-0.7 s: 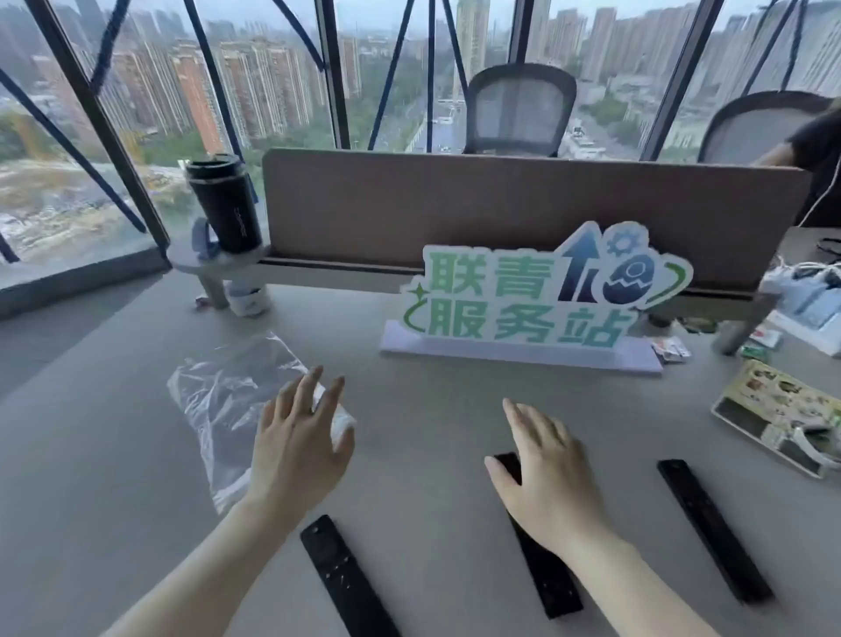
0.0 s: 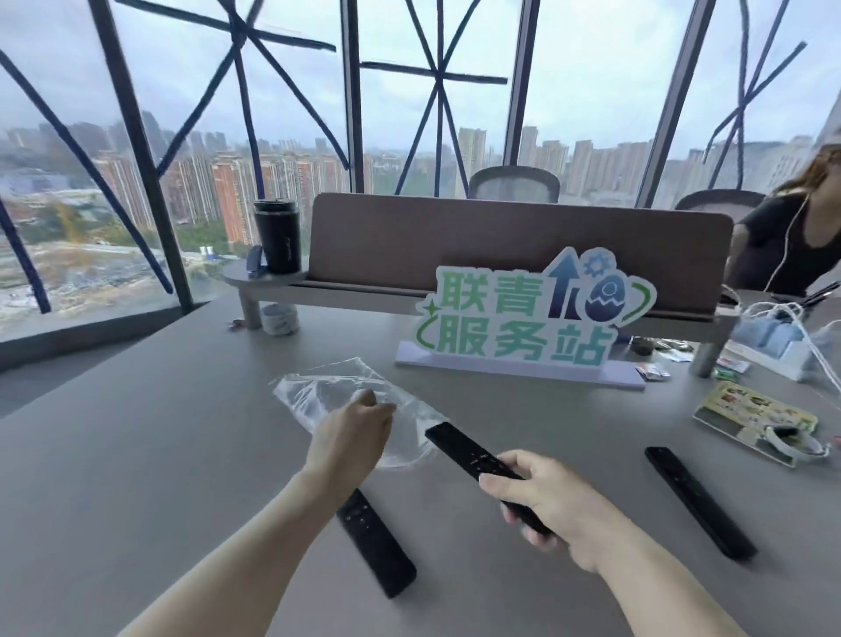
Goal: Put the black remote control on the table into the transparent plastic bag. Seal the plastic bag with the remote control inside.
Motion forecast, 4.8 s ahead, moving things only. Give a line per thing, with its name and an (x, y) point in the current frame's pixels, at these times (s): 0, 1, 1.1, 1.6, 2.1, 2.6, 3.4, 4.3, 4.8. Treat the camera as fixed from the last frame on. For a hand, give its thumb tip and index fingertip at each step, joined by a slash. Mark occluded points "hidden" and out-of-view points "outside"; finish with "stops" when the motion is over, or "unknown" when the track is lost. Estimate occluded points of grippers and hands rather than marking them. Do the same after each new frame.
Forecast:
transparent zip plastic bag: (357, 410) (361, 434) (361, 435) (371, 458) (391, 459) (379, 457) (407, 451) (565, 481) (585, 482)
black remote control: (486, 475) (394, 433) (394, 433) hidden hidden hidden hidden hidden hidden
black remote control: (374, 540) (404, 533) (441, 540) (395, 466) hidden hidden hidden hidden hidden
black remote control: (699, 502) (699, 502) (699, 502) (699, 502) (694, 497) (417, 470) hidden hidden hidden
left hand: (385, 412)/(387, 417) (358, 424)/(365, 415) (363, 427)/(370, 420) (398, 438)/(399, 449) (432, 447)/(441, 450) (409, 449)/(413, 452) (343, 419)/(346, 396) (441, 366)/(444, 375) (500, 342)/(507, 348)
right hand: (481, 485)/(486, 482) (408, 563)/(432, 571) (450, 550)/(473, 565) (499, 489)/(486, 498) (698, 522)/(715, 535) (433, 481)/(433, 507) (495, 409)/(474, 411) (660, 326)/(636, 316) (519, 341)/(530, 350)

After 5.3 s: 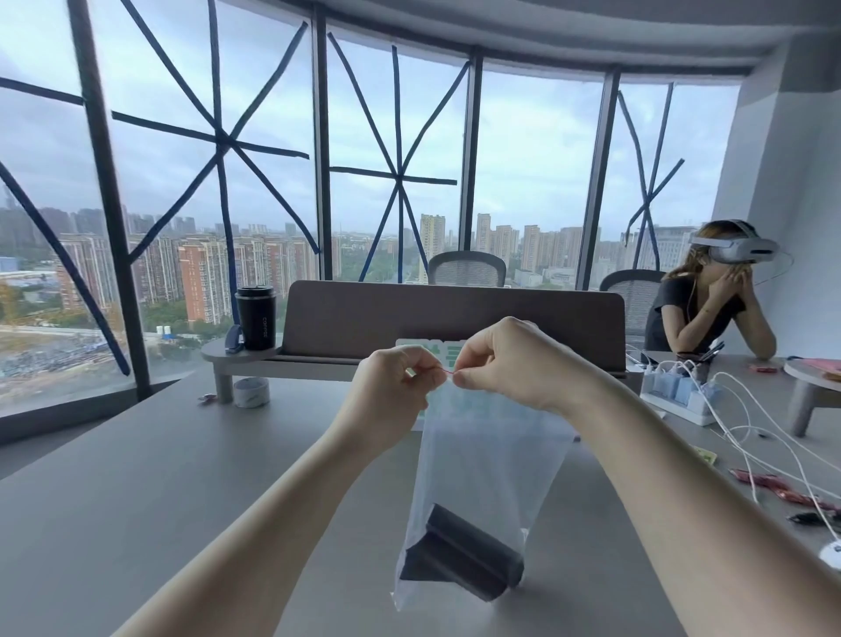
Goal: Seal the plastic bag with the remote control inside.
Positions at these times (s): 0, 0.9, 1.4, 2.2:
transparent zip plastic bag: (480, 486) (466, 488) (415, 458) (332, 430)
left hand: (439, 371)/(442, 380) (407, 355)/(412, 365) (339, 353)/(347, 360) (257, 344)/(268, 346)
right hand: (454, 373)/(460, 382) (468, 365)/(469, 379) (487, 376)/(494, 393) (383, 332)/(392, 351)

